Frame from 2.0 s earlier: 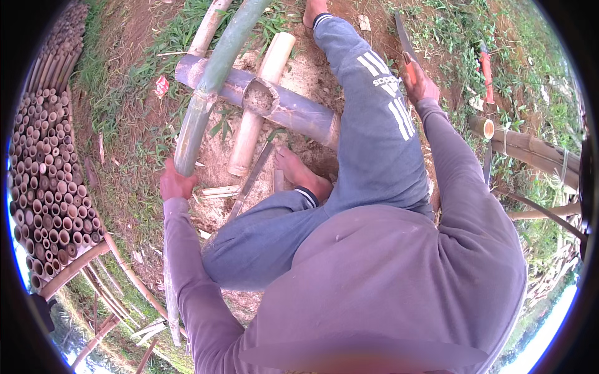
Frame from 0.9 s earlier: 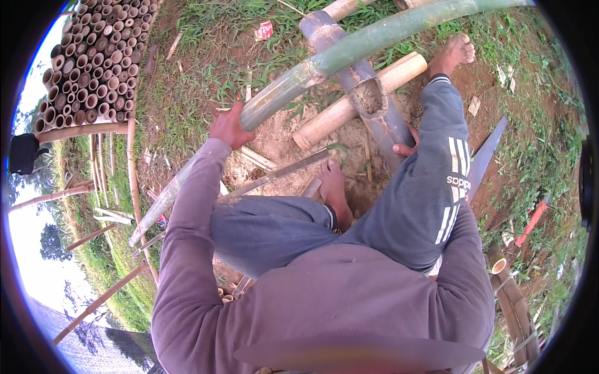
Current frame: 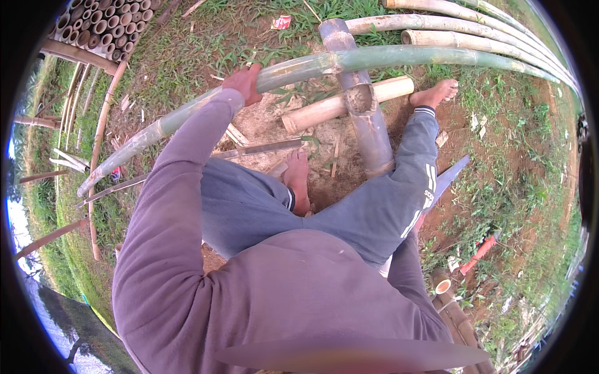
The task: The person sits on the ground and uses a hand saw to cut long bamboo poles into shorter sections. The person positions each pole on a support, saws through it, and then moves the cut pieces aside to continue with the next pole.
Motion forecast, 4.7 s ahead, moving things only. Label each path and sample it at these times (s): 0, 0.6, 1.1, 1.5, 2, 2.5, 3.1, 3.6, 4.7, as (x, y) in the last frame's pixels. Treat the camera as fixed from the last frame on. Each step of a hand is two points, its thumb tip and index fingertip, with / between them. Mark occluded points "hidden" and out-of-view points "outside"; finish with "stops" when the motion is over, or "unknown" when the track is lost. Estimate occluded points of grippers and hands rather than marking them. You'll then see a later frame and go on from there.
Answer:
hand saw with orange handle: (446, 182) (443, 208) (505, 227) (295, 155) (281, 98) (295, 115) (302, 120) (287, 106) (267, 94)
long green bamboo pole: (328, 64) (333, 63) (327, 64) (319, 63) (312, 64) stops
left hand: (257, 96)/(256, 70) (282, 101)/(271, 67) (285, 97)/(276, 64) (269, 100)/(263, 68) (259, 93)/(257, 72) stops
right hand: (438, 74)/(443, 79) (422, 217)/(433, 215) (484, 226)/(494, 218) (385, 143)/(395, 129) (351, 135)/(361, 116) (353, 170)/(368, 150) (358, 181)/(367, 161) (356, 164)/(365, 147) (351, 143)/(360, 126)

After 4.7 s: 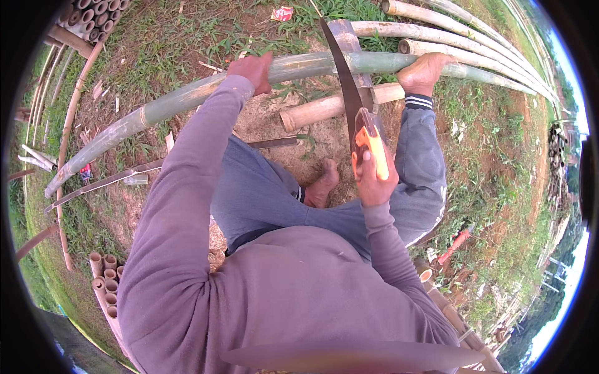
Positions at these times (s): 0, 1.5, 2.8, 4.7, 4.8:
hand saw with orange handle: (354, 105) (351, 62) (372, 141) (349, 77) (351, 84)
right hand: (366, 150)/(374, 134) (363, 92)/(364, 85) (391, 199)/(392, 193) (353, 118)/(360, 119) (355, 127)/(362, 126)

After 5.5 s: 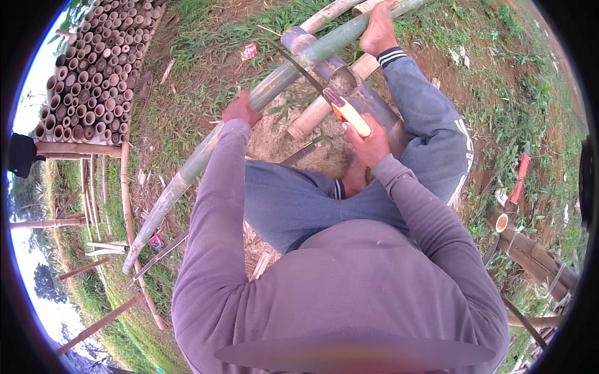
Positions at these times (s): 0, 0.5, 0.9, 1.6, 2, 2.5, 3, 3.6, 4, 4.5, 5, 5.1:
hand saw with orange handle: (323, 92) (339, 93) (344, 79) (334, 62) (348, 83) (364, 99) (362, 98) (309, 70) (354, 109) (353, 112) (340, 105) (365, 124)
long green bamboo pole: (295, 67) (304, 72) (313, 66) (320, 73) (318, 76) (321, 75) (321, 77) (301, 76) (304, 77) (300, 81) (296, 81) (305, 81)
left hand: (259, 115)/(246, 97) (265, 124)/(257, 98) (279, 110)/(270, 86) (304, 101)/(292, 86) (306, 101)/(295, 86) (300, 103)/(291, 89) (301, 103)/(293, 88) (281, 104)/(269, 85) (287, 108)/(277, 90) stops
right hand: (344, 124)/(350, 118) (364, 127)/(371, 121) (374, 120)/(379, 111) (362, 88)/(365, 73) (378, 109)/(381, 91) (397, 133)/(399, 114) (394, 132)/(397, 113) (330, 95)/(333, 78) (389, 154)/(393, 131) (392, 149)/(396, 147) (382, 141)/(385, 139) (399, 166)/(402, 163)

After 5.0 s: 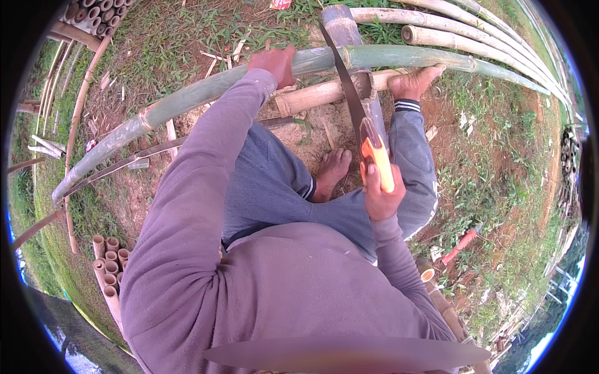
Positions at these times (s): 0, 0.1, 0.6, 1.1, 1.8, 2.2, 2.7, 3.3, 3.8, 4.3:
hand saw with orange handle: (358, 110) (369, 142) (376, 140) (357, 115) (356, 120) (362, 118) (357, 104) (358, 136) (367, 132) (366, 119)
long green bamboo pole: (326, 58) (334, 63) (349, 67) (326, 61) (325, 62) (337, 63) (350, 58) (377, 65) (384, 70) (384, 70)
left hand: (303, 78)/(304, 58) (300, 79)/(300, 59) (304, 78)/(304, 60) (304, 79)/(304, 62) (300, 80)/(299, 62) (299, 81)/(298, 61) (297, 81)/(295, 58) (295, 81)/(291, 53) stops
right hand: (375, 167)/(378, 166) (378, 199)/(380, 196) (378, 188)/(380, 185) (375, 172)/(377, 173) (371, 167)/(373, 165) (368, 166)/(370, 165) (362, 153)/(368, 151) (358, 177)/(367, 177) (364, 172)/(371, 171) (362, 159)/(370, 158)

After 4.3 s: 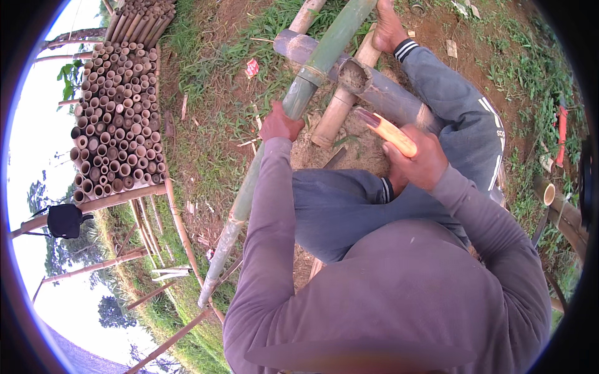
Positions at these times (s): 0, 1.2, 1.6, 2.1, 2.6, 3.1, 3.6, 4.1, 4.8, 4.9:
hand saw with orange handle: (358, 111) (334, 95) (367, 121) (392, 112) (500, 175) hidden hidden hidden hidden hidden
long green bamboo pole: (313, 75) (318, 70) (311, 76) (386, 0) stops
short green bamboo section: hidden hidden hidden (232, 198) (237, 236) (253, 277) (251, 277) (270, 338) (298, 368) (300, 364)
left hand: (301, 122)/(281, 108) (298, 121)/(277, 104) (300, 123)/(278, 108) (287, 125)/(267, 108) (310, 161)/(292, 142) (244, 253)/(234, 273) (239, 260)/(247, 249) (260, 335)/(263, 328) (300, 333)/(301, 317) (285, 320)/(286, 300)
right hand: (383, 146)/(392, 136) (352, 121)/(362, 112) (388, 154)/(397, 142) (459, 164)/(463, 155) (499, 106)/(507, 109) (340, 123)/(341, 114) (345, 85)/(348, 86) (258, 137)/(264, 131) (244, 261)/(251, 248) (244, 268)/(249, 254)

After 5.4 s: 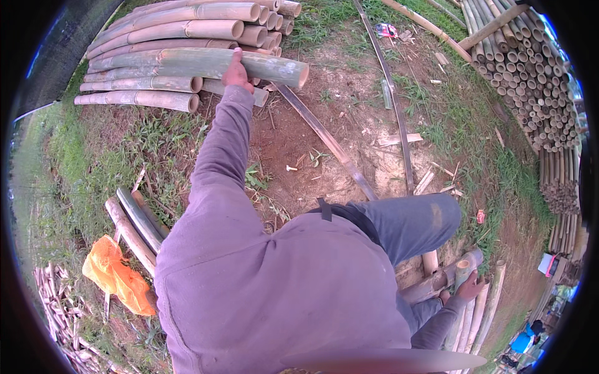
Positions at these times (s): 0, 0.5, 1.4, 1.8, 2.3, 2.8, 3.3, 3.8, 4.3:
long green bamboo pole: (461, 276) (461, 276) (461, 276) (463, 365) (469, 274) (474, 237) (472, 179) (465, 155) (465, 171)
short green bamboo section: (197, 64) (157, 51) hidden hidden hidden hidden (180, 47) stops
left hand: (239, 47)/(241, 58) (226, 49)/(197, 50) (472, 261)/(485, 256) (449, 284)/(464, 283) (456, 116)/(479, 121) (449, 146)/(446, 141) (436, 109)/(425, 109) (417, 86)/(400, 76) (386, 125)/(378, 118)
right hand: (475, 271)/(481, 276) (422, 292)/(427, 295) (399, 278)/(399, 279) (399, 285)/(397, 285) (445, 314)/(439, 306) (468, 218)/(460, 208) (442, 272)/(463, 266) (447, 239)/(465, 231) (433, 235)/(450, 226)

